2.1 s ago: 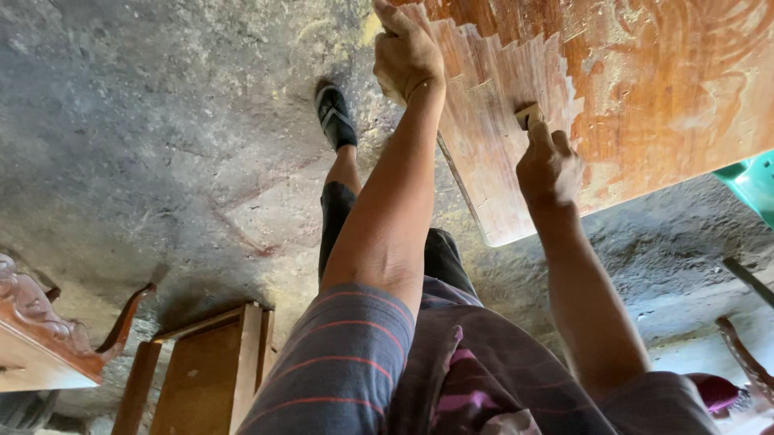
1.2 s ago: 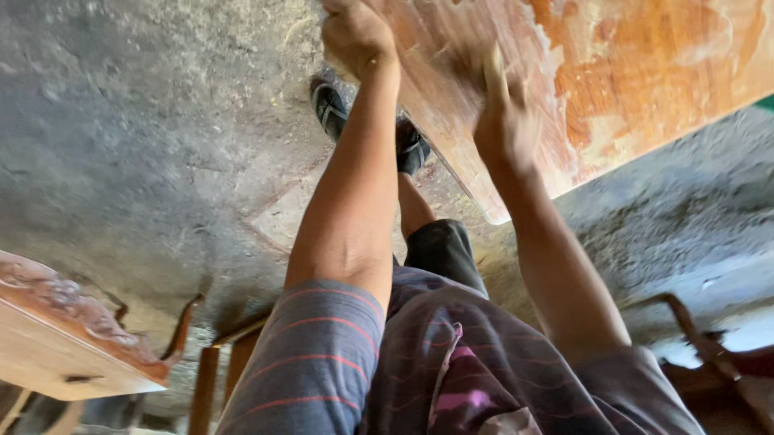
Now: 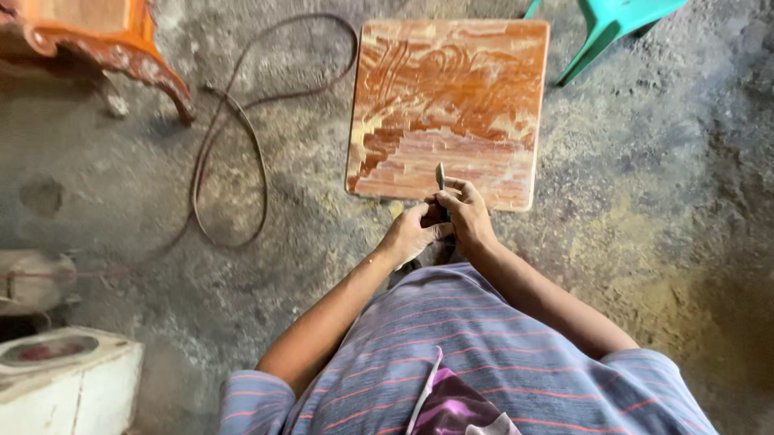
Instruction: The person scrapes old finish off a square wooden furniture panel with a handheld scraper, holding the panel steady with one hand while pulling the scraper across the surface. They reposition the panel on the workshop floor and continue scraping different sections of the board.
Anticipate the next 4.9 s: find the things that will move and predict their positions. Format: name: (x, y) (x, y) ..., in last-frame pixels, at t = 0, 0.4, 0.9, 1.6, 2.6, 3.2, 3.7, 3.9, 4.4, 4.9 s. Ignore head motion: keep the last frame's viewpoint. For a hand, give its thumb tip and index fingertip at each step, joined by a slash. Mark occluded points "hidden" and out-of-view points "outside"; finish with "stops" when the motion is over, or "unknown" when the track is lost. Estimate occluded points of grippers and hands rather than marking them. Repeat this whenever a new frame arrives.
green-handled scraper: (441, 193) (448, 157) (473, 142) (423, 183) (408, 166) (361, 158) (373, 181) (384, 187) (439, 202) (472, 186)
left hand: (450, 226)/(448, 217) (450, 184)/(457, 176) (460, 160)/(454, 168) (405, 189)/(415, 186) (395, 169)/(419, 167) (354, 152)/(369, 157) (364, 175)/(380, 174) (372, 180)/(389, 175) (436, 118)/(440, 84) (434, 124)/(436, 88)
right hand: (443, 194)/(444, 183) (476, 161)/(477, 156) (503, 171)/(515, 158) (428, 184)/(433, 160) (427, 166)/(436, 151) (375, 168)/(386, 157) (387, 189)/(399, 181) (396, 196)/(404, 191) (435, 187)/(442, 190) (471, 175)/(478, 175)

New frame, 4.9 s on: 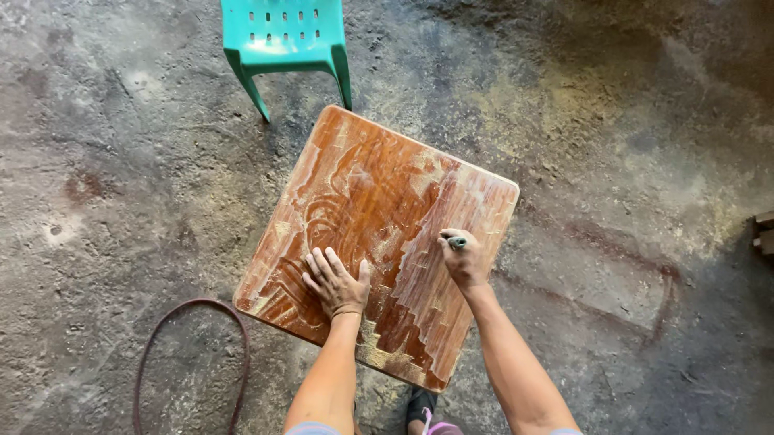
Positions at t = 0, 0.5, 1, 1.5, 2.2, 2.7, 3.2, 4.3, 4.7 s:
green-handled scraper: (455, 243) (460, 224) (454, 231) (427, 273) (430, 258) (441, 261) (480, 194) (456, 241) (435, 247)
right hand: (441, 240)/(444, 233) (438, 234)/(439, 246) (441, 231)/(437, 236) (426, 245)/(426, 256) (425, 241)/(425, 252) (438, 235)/(437, 241) (455, 211)/(452, 216) (443, 224)/(446, 229) (419, 239)/(421, 246)

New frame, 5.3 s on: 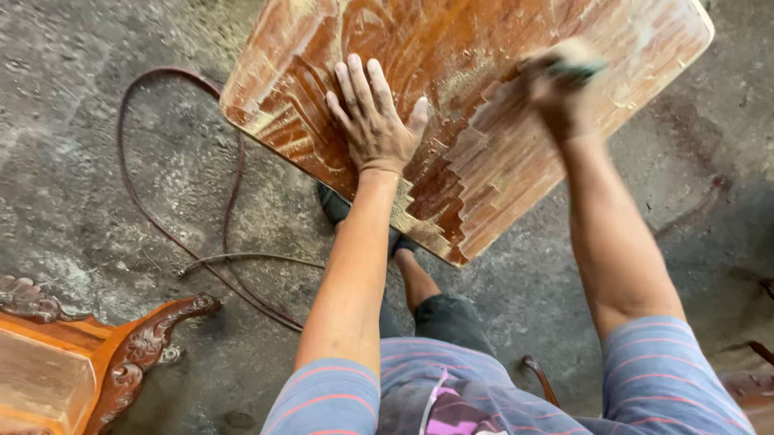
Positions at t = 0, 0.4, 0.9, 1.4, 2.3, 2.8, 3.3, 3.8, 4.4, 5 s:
green-handled scraper: (566, 70) (586, 61) (616, 43) (533, 112) (535, 74) (553, 66) (523, 66) (498, 108) (634, 28) (523, 125)
left hand: (422, 96)/(370, 59) (419, 96)/(370, 60) (420, 97)/(370, 61) (418, 96)/(369, 60) (413, 88)/(364, 50) (416, 83)/(380, 35) (413, 61)/(378, 5) (416, 63)/(380, 8) stops
right hand: (524, 60)/(528, 69) (529, 60)/(536, 65) (555, 48)/(561, 55) (530, 67)/(537, 80) (532, 45)/(525, 56) (539, 34)/(539, 62) (499, 61)/(493, 76) (490, 66)/(492, 80) (561, 29)/(552, 49) (494, 89)/(500, 102)

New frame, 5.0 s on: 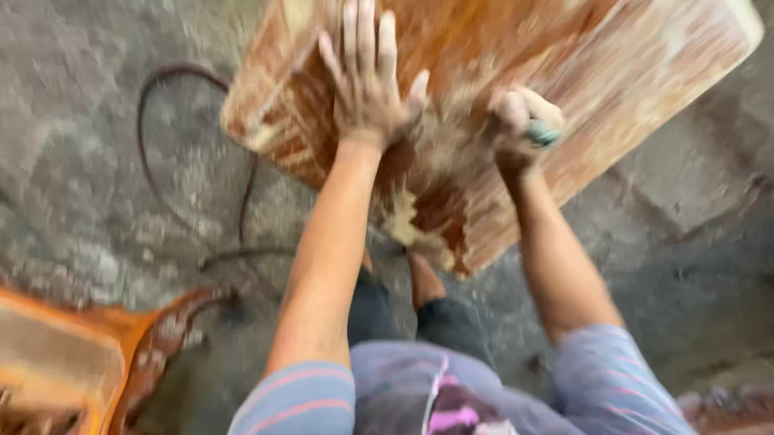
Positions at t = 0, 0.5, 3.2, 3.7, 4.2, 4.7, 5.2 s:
green-handled scraper: (538, 132) (545, 130) hidden hidden hidden (587, 76) (471, 175)
right hand: (508, 93)/(514, 106) (530, 86)/(534, 101) (588, 35)/(586, 60) outside/(636, 29) unknown

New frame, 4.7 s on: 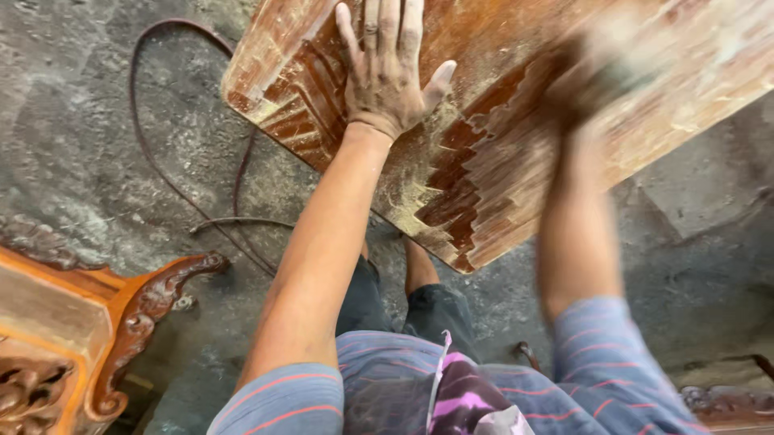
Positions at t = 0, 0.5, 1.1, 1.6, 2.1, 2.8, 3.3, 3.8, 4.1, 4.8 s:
green-handled scraper: (619, 75) (483, 169) (518, 162) (481, 151) (484, 133) (508, 49) outside outside outside outside
left hand: (452, 56)/outside (446, 57)/outside (457, 32)/outside (482, 157)/(469, 156) (473, 153)/(485, 118) (514, 63)/(521, 32) (556, 31)/outside (560, 46)/(561, 23) (555, 43)/(551, 32) (566, 36)/(561, 27)
right hand: (591, 33)/(592, 61) (470, 116)/(487, 129) (498, 161)/(510, 149) (449, 177)/(463, 157) (478, 177)/(487, 148) (569, 86)/(635, 51) (572, 91)/(636, 56) stops

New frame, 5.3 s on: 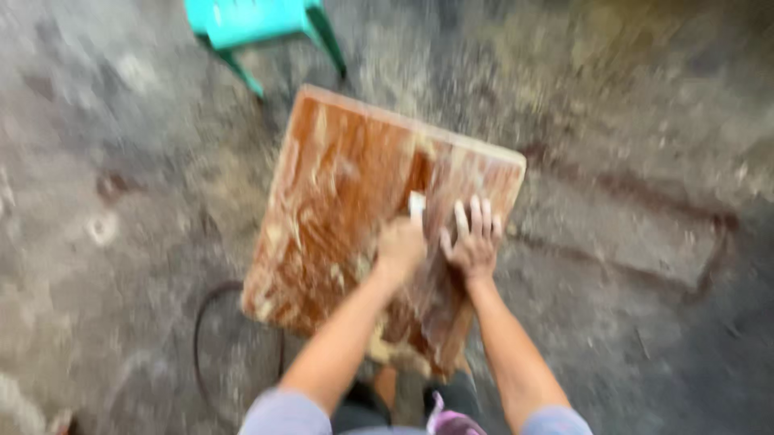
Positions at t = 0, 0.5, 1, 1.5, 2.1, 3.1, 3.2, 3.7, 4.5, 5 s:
green-handled scraper: (416, 207) (421, 177) (418, 195) (407, 217) (419, 188) (427, 166) (422, 186) (407, 219) (410, 224) (434, 182)
left hand: (421, 213)/(419, 205) (418, 205)/(417, 205) (418, 209)/(417, 201) (409, 222)/(408, 206) (418, 212)/(416, 208) (422, 203)/(420, 203) (420, 211)/(418, 201) (412, 224)/(410, 212) (411, 237)/(412, 213) (428, 220)/(427, 211)

